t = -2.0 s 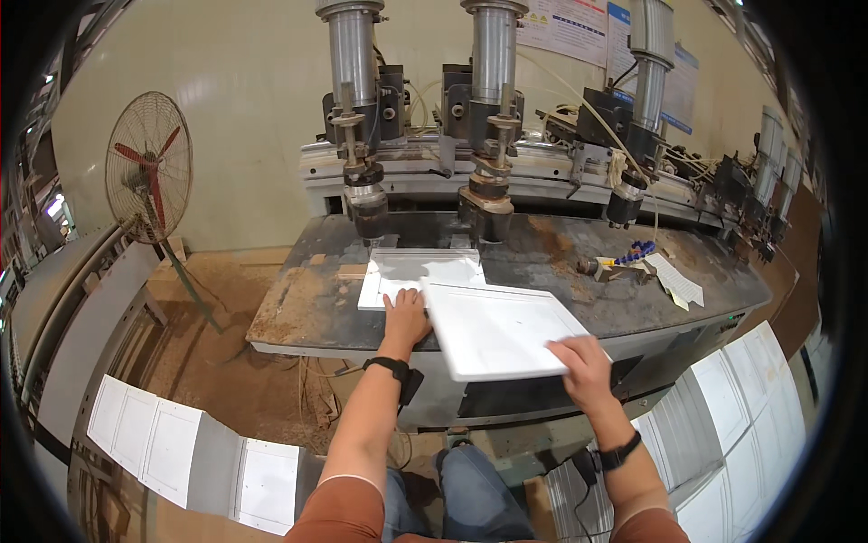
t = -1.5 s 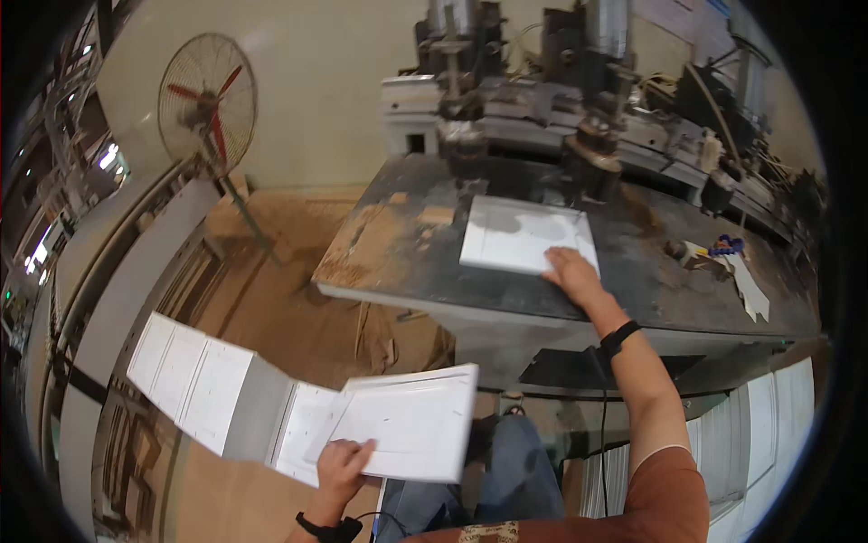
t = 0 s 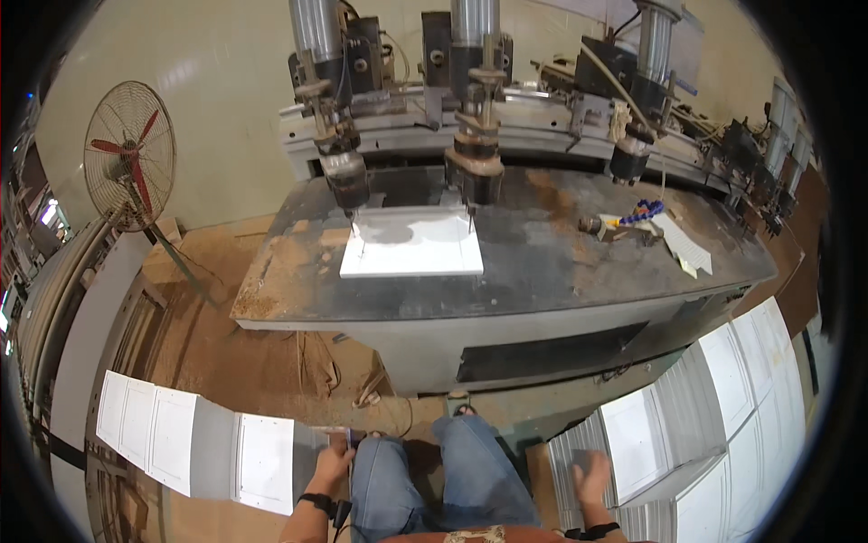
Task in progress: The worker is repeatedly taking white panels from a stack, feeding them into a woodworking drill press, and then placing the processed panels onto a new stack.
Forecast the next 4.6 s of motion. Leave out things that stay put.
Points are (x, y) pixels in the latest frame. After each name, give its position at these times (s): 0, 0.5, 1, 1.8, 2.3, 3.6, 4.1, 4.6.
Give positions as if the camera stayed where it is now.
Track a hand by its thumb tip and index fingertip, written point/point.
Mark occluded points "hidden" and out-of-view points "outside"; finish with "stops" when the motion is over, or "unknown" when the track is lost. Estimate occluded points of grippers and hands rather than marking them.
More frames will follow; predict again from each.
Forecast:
white panel: (412, 246) (412, 246) (412, 246) (412, 246) (369, 366) (249, 456) stops
white panel: (633, 440) (633, 440) (633, 440) (655, 389) (447, 269) (414, 247) (414, 247) (325, 435)
white panel: hidden hidden hidden (626, 433) (626, 433) (626, 433) (571, 297) (422, 241)
left hand: (357, 451)/(349, 445) outside (357, 528)/(356, 527) (421, 274)/(402, 256) (340, 412)/(353, 394) (293, 391)/(276, 375) (433, 287)/(409, 259) (295, 476)/(301, 457)
right hand: (574, 474)/(591, 454) (503, 528)/(503, 530) (518, 493)/(524, 492) (636, 456)/(650, 435) (505, 297)/(490, 275) (609, 471)/(625, 454) (619, 368)/(612, 342) (458, 281)/(457, 256)

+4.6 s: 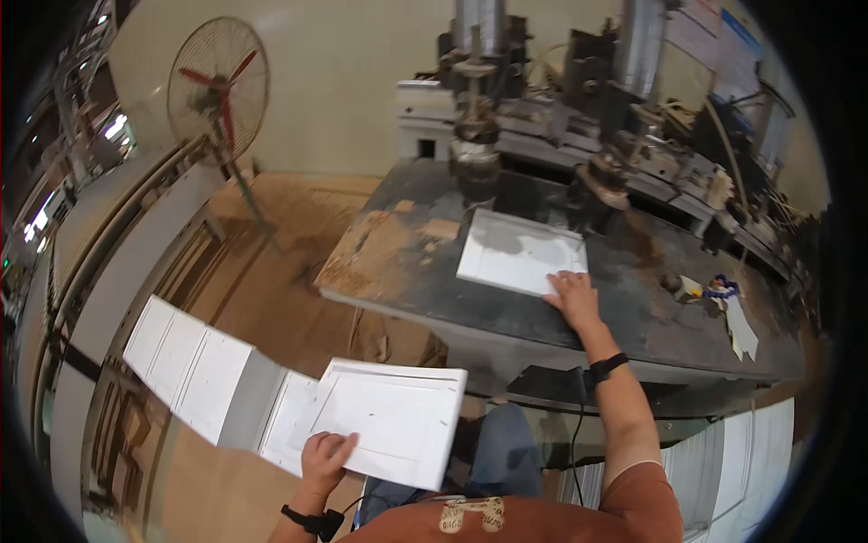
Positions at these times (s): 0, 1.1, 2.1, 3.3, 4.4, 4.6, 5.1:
white panel: (387, 421) (294, 420) (294, 420) hidden hidden hidden hidden
white panel: (523, 255) (514, 260) (386, 348) (292, 414) (292, 414) (292, 414) hidden
white panel: hidden (638, 488) (524, 258) (510, 258) (367, 414) (318, 432) (300, 423)
white panel: hidden hidden hidden (631, 490) (525, 256) (513, 251) (515, 258)
left hand: (341, 452)/(355, 437) (406, 336)/(404, 319) (369, 397)/(382, 381) (345, 416)/(331, 391) (336, 453)/(342, 435) (305, 472)/(304, 451) (333, 450)/(305, 427)
right hand: (546, 302)/(551, 278) (614, 522)/(622, 517) (553, 304)/(555, 282) (601, 526)/(620, 516) (557, 306)/(557, 284) (543, 299)/(544, 275) (644, 391)/(652, 376)

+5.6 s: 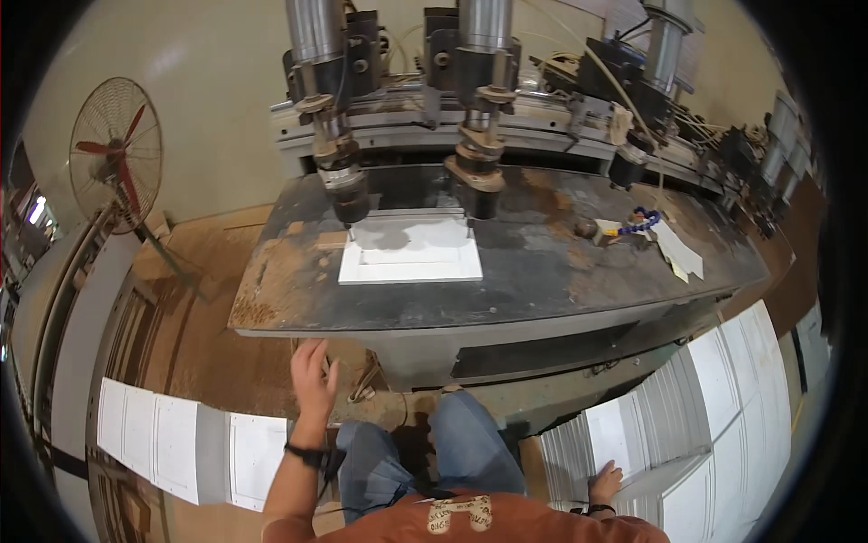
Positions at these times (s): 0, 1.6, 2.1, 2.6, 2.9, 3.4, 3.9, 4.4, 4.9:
white panel: (410, 251) (248, 467) (250, 461) (250, 461) (250, 461) (250, 461) (250, 461) hidden hidden
white panel: (613, 437) (408, 246) (411, 251) (411, 251) (411, 251) (332, 411) (255, 475) (257, 463) (242, 456)
white panel: hidden hidden (595, 436) (608, 435) (656, 375) (438, 272) (406, 247) stops
left hand: (334, 367)/(323, 347) (265, 504)/(254, 484) (301, 488)/(272, 465) (382, 306)/(376, 286) (422, 295)/(405, 268) (304, 452)/(308, 437) (264, 518)/(256, 500) (302, 486)/(275, 468) (304, 415)/(292, 400)
right hand: (600, 480)/(613, 467) (459, 277)/(457, 257) (596, 383)/(611, 364) (599, 462)/(606, 442) (648, 430)/(658, 408) (478, 310)/(474, 286) (457, 279)/(466, 258) (568, 336)/(572, 317) (591, 463)/(605, 449)

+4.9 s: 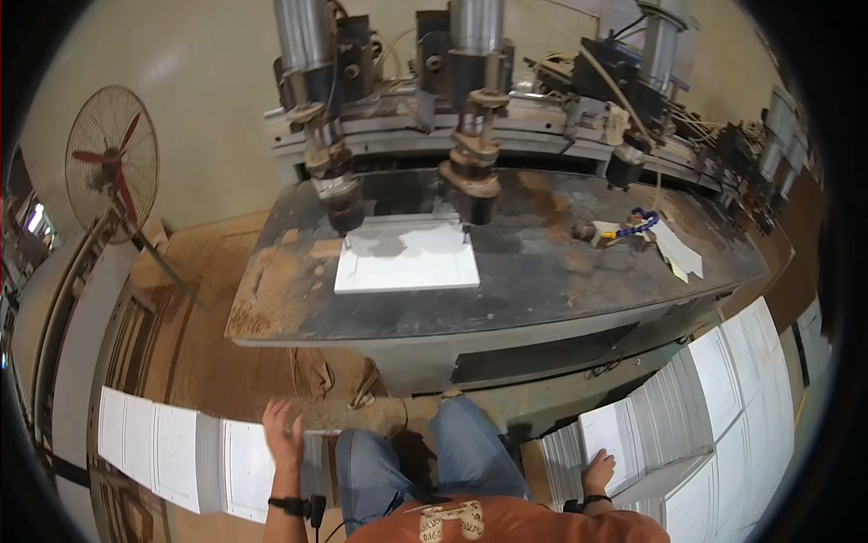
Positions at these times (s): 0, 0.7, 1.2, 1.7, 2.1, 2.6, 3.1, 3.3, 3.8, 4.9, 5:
white panel: (407, 258) (377, 346) (258, 483) (247, 473) (243, 467) (243, 467) (243, 467) (243, 467) (243, 467) hidden hidden
white panel: (610, 444) (477, 299) (407, 252) (408, 255) (408, 255) (408, 255) (371, 368) (339, 457) (254, 467) (249, 474) (249, 474)
white panel: hidden hidden hidden hidden (604, 443) (637, 415) (471, 290) (429, 267) (399, 258) (408, 257) (408, 257)
white panel: hidden hidden hidden hidden hidden (593, 445) hidden hidden hidden (640, 406) (649, 382)
left hand: (303, 424)/(290, 409) (369, 382)/(381, 360) (274, 524)/(267, 502) (297, 489)/(274, 470) (288, 484)/(262, 467) (399, 302)/(388, 282) (347, 409)/(355, 392) (314, 494)/(320, 482) (267, 502)/(255, 483) (363, 343)/(351, 312) (405, 301)/(388, 272)
right hand: (593, 466)/(607, 452) (522, 332)/(504, 315) (445, 286)/(449, 266) (524, 312)/(523, 302) (584, 467)/(609, 447) (624, 446)/(636, 430) (501, 324)/(489, 305) (447, 308)/(444, 283) (433, 283)/(430, 249) (622, 442)/(635, 432) (632, 430)/(646, 417)

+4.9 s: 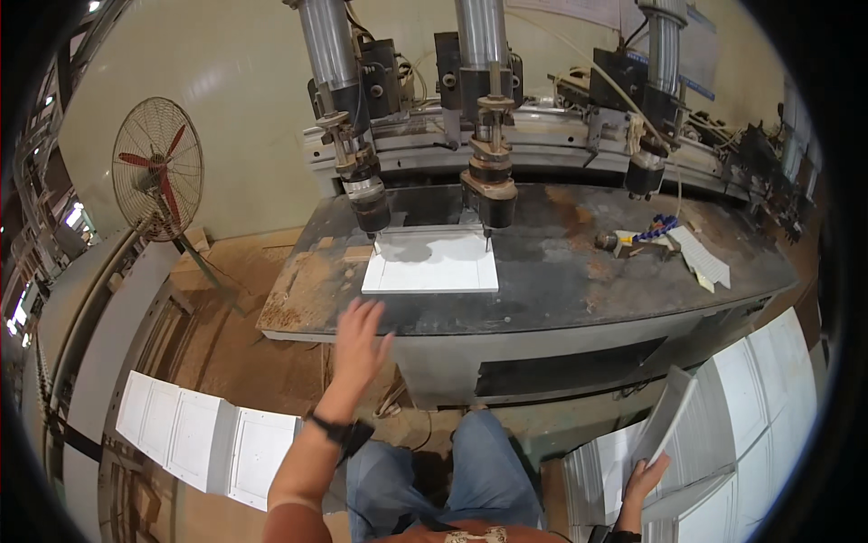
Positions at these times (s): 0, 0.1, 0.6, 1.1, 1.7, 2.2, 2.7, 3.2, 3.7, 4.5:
white panel: (431, 262) (431, 262) (394, 390) (251, 469) (255, 454) (255, 454) (255, 454) (255, 454) hidden hidden
white panel: (663, 422) (671, 395) (473, 287) (432, 255) (434, 263) (434, 263) (409, 357) (278, 473) (259, 455) (257, 451)
white panel: (614, 462) (614, 462) (614, 462) (614, 462) (614, 462) (647, 438) (491, 303) (430, 262) stops
white panel: hidden hidden hidden hidden hidden (611, 469) hidden hidden hidden (652, 406)
left hand: (385, 342)/(375, 311) (428, 304)/(413, 276) (371, 428)/(380, 414) (265, 506)/(255, 485) (300, 478)/(276, 459) (416, 304)/(404, 284) (374, 399)/(377, 381) (271, 527)/(267, 507) (296, 497)/(268, 481) (425, 294)/(408, 273)
right hand: (642, 460)/(656, 450) (652, 446)/(666, 432) (509, 311)/(496, 293) (458, 288)/(452, 268) (608, 461)/(634, 444) (643, 462)/(653, 451) (553, 334)/(534, 313) (454, 290)/(449, 269) (554, 368)/(556, 351) (645, 457)/(657, 442)

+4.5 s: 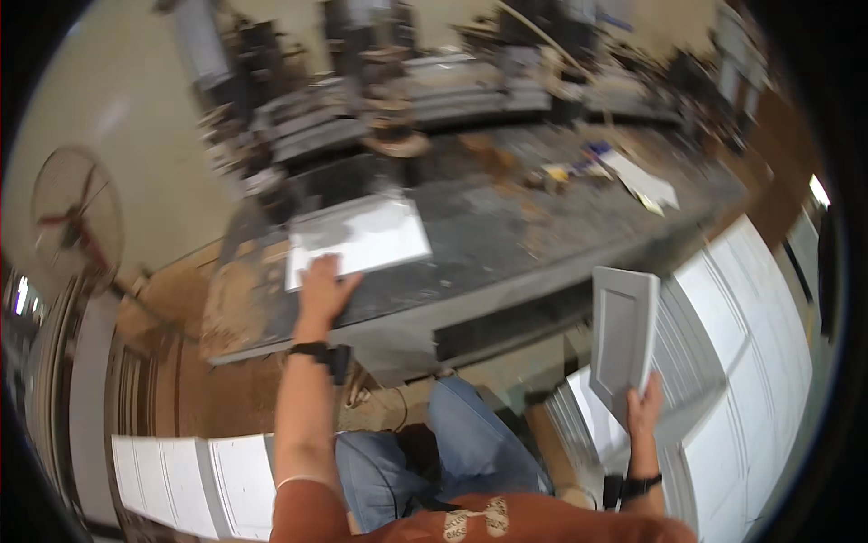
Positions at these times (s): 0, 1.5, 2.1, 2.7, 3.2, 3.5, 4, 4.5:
white panel: (358, 240) (243, 488) (229, 486) (229, 486) (229, 486) hidden hidden hidden
white panel: (623, 339) (356, 242) (356, 242) (354, 340) (253, 504) (240, 490) stops
white panel: (595, 411) hidden (633, 367) (409, 260) (350, 241) stops
left hand: (356, 276)/(333, 258) (298, 509)/(263, 499) (288, 419)/(265, 401) (344, 390)/(345, 369) outside/(262, 529) (280, 509)/(254, 498) (285, 492)/(250, 490) (374, 279)/(348, 257)
right hand: (628, 390)/(637, 373) (563, 364)/(575, 342) (631, 390)/(644, 377) (455, 277)/(433, 264) (384, 265)/(370, 247) (452, 279)/(446, 264) (582, 432)/(613, 405) (592, 440)/(605, 413)

